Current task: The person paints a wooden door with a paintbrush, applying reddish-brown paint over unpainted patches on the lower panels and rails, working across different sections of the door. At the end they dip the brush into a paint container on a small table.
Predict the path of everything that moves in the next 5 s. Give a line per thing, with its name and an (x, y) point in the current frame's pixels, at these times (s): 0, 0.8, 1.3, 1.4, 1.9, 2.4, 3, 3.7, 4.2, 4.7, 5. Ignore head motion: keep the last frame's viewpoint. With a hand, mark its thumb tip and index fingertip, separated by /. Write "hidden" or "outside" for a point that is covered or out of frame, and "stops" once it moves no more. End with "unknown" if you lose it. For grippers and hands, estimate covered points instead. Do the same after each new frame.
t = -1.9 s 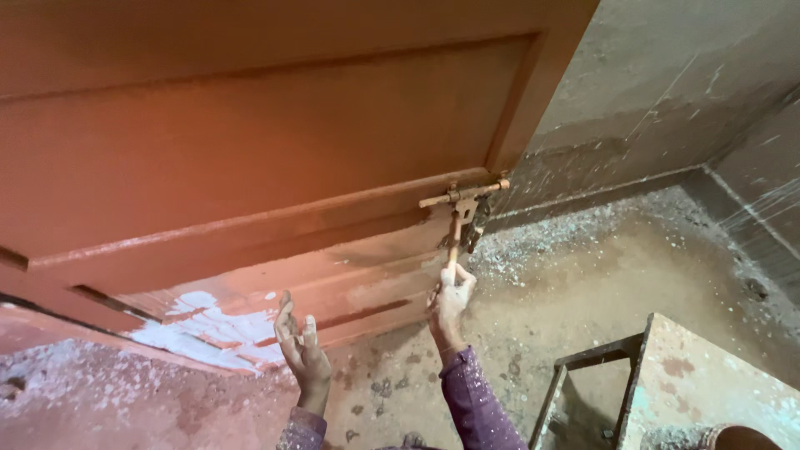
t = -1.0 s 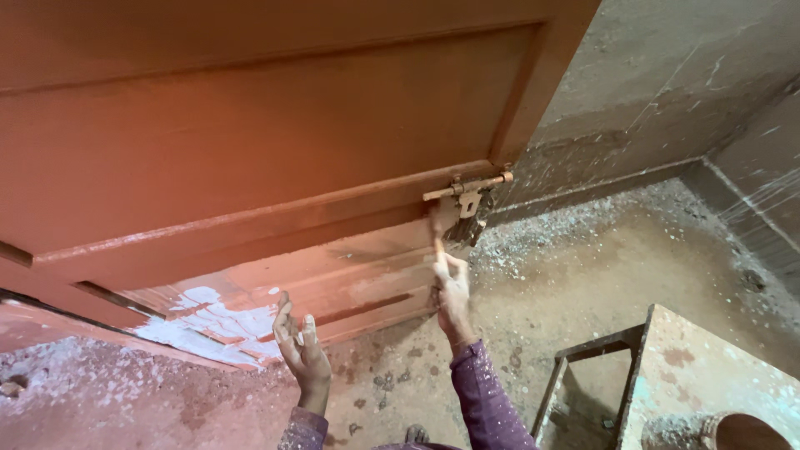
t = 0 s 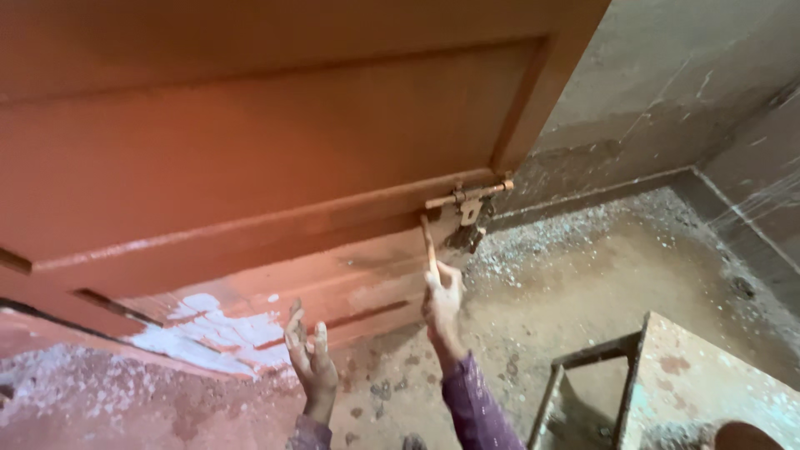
wooden-handled paintbrush: (429, 245) (428, 240) (425, 238) (424, 240) (342, 268) (324, 276) (263, 291) (279, 279) (270, 294) (341, 269) (426, 249)
left hand: (319, 326)/(302, 310) (313, 330)/(297, 314) (309, 334)/(291, 318) (307, 335)/(289, 318) (305, 334)/(287, 316) (264, 342)/(245, 325) (212, 337)/(193, 320) (149, 355)/(130, 341) (191, 348)/(178, 333) (243, 332)/(230, 316) (238, 333)/(223, 321)
right hand: (432, 272)/(436, 264) (420, 265)/(426, 261) (416, 263)/(424, 258) (415, 263)/(424, 257) (365, 289)/(366, 281) (325, 307)/(332, 291) (292, 333)/(298, 304) (300, 308)/(305, 286) (302, 321)/(307, 299) (361, 299)/(361, 279) (413, 278)/(416, 276)

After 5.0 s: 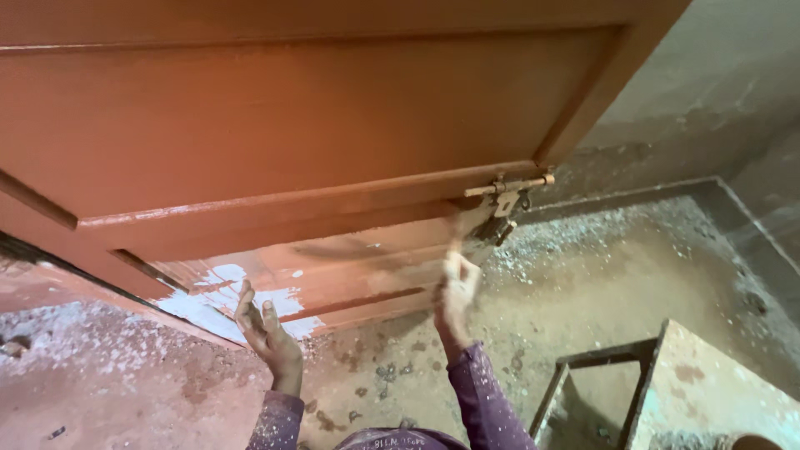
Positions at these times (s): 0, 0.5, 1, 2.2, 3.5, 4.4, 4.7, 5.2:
wooden-handled paintbrush: (455, 238) (463, 237) (405, 252) (184, 303) (237, 285) (308, 273) (209, 292) (237, 289)
left hand: (269, 305)/(254, 291) (281, 340)/(261, 324) (226, 340)/(211, 328) (140, 344)/(122, 328) (146, 346)/(131, 326) (164, 331)/(154, 314) (170, 328)/(162, 312) (164, 334)/(152, 319)
right hand: (440, 265)/(442, 263) (433, 264)/(437, 262) (376, 278)/(384, 275) (199, 326)/(211, 308) (234, 312)/(244, 297) (291, 311)/(309, 296) (220, 321)/(235, 304) (239, 317)/(258, 301)

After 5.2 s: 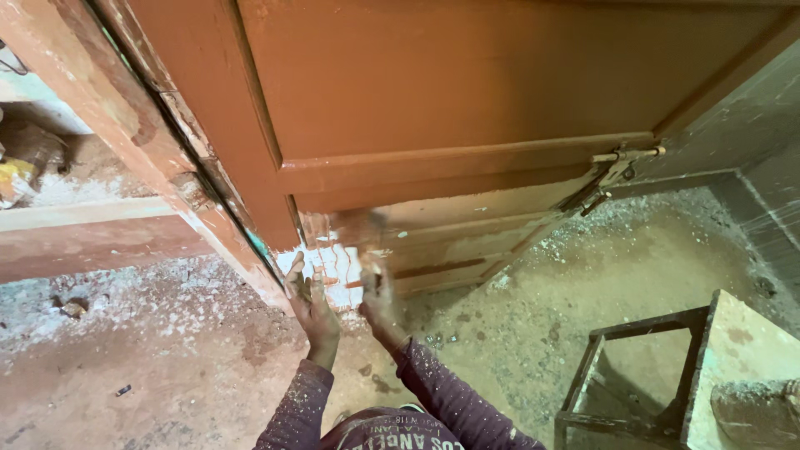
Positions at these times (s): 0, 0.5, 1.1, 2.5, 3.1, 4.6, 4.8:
wooden-handled paintbrush: (362, 244) (373, 240) (372, 240) (396, 238) (323, 258) (473, 215) (499, 210)
left hand: (316, 279)/(303, 264) (315, 279)/(304, 266) (333, 273)/(324, 258) (367, 273)/(356, 259) (330, 279)/(316, 263) (423, 275)/(406, 258) (454, 269)/(436, 252)
right hand: (371, 268)/(377, 256) (374, 260)/(377, 247) (393, 263)/(393, 252) (413, 266)/(416, 252) (370, 276)/(366, 266) (486, 249)/(490, 231) (508, 240)/(509, 226)

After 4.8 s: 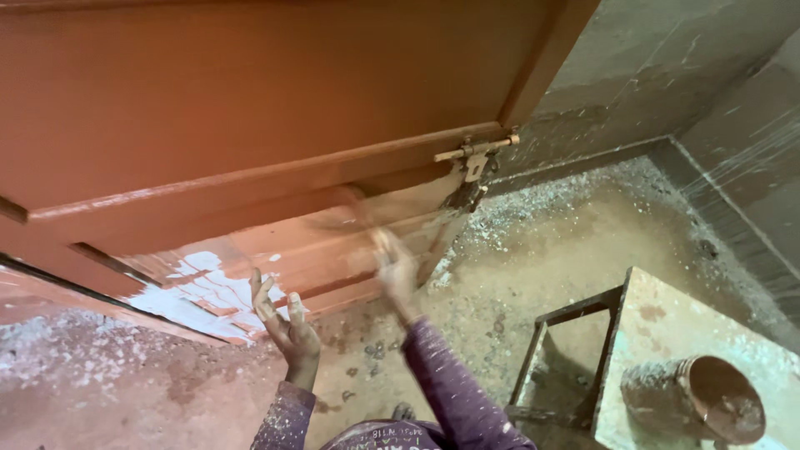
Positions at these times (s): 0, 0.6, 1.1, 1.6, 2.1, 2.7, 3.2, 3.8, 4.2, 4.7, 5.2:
wooden-handled paintbrush: (366, 220) (439, 204) (445, 197) (460, 192) (471, 197) (452, 203) (255, 256) (337, 230) (147, 286) (317, 234) (384, 214)
left hand: (292, 298)/(272, 282) (319, 317)/(297, 304) (351, 303)/(332, 283) (388, 279)/(368, 249) (382, 299)/(362, 270) (357, 299)/(337, 271) (265, 309)/(246, 288) (112, 362)/(97, 353) (56, 346)/(46, 335) (97, 324)/(93, 313) (200, 300)/(190, 289)
right hand: (379, 251)/(380, 236) (444, 236)/(454, 217) (442, 226)/(453, 205) (453, 221)/(467, 202) (461, 230)/(474, 209) (440, 237)/(451, 220) (299, 280)/(299, 260) (317, 262)/(330, 249) (173, 318)/(178, 291) (308, 268)/(322, 258) (387, 234)/(393, 219)

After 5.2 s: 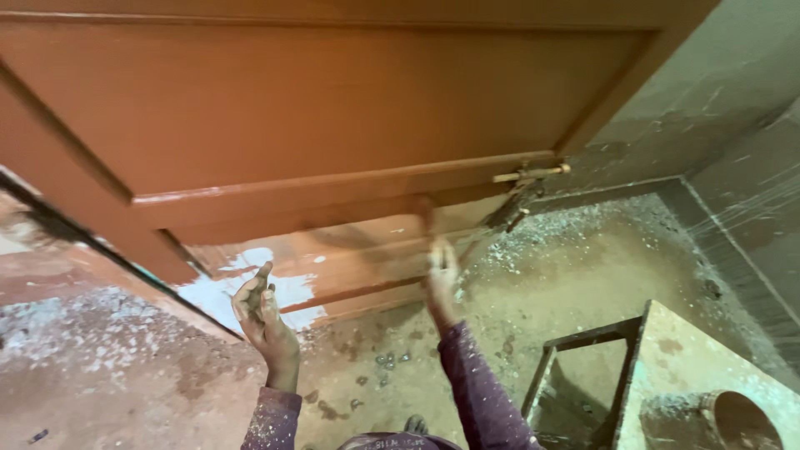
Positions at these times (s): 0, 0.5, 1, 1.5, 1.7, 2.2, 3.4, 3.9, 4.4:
wooden-handled paintbrush: (430, 228) (495, 216) (498, 215) (431, 219) (327, 244) (301, 245) (425, 230) (429, 236) (432, 236)
left hand: (267, 294)/(258, 282) (340, 290)/(330, 274) (386, 291)/(372, 274) (366, 295)/(347, 276) (342, 294)/(325, 275) (267, 307)/(249, 290) (288, 286)/(276, 269) (347, 277)/(334, 262) (335, 296)/(326, 274)
right hand: (432, 246)/(437, 233) (487, 238)/(496, 222) (491, 241)/(496, 223) (429, 241)/(431, 227) (357, 273)/(358, 257) (302, 277)/(311, 257) (415, 253)/(420, 243) (424, 250)/(423, 251) (417, 260)/(419, 262)

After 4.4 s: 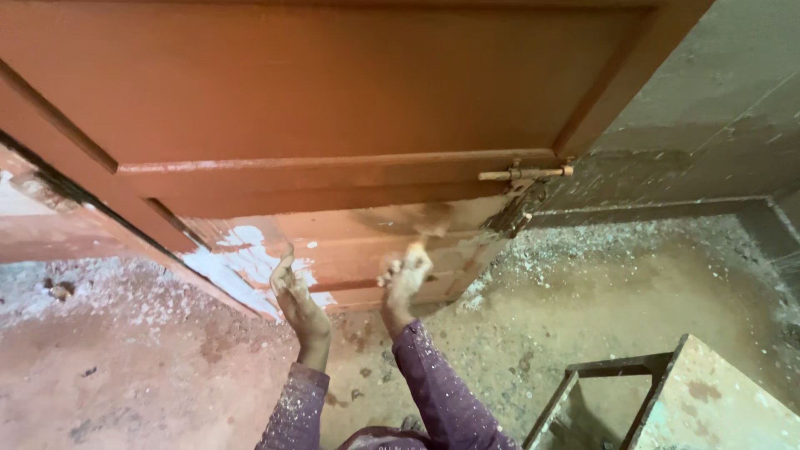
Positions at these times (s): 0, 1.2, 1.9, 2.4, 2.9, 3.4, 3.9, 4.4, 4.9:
wooden-handled paintbrush: (426, 233) (283, 246) (274, 251) (257, 247) (234, 250) (236, 242) (389, 236) (467, 222) (379, 221)
left hand: (293, 278)/(293, 256) (192, 273)/(192, 259) (157, 275)/(168, 257) (134, 275)/(144, 262) (108, 287)/(119, 274) (113, 289)/(124, 274) (197, 264)/(214, 256) (260, 257)/(278, 256) (322, 263)/(318, 251)
right hand: (407, 255)/(410, 258) (300, 269)/(295, 271) (291, 276)/(282, 275) (271, 271)/(262, 274) (251, 273)/(242, 272) (231, 257)/(228, 265) (364, 255)/(359, 262) (445, 250)/(458, 236) (384, 255)/(389, 237)

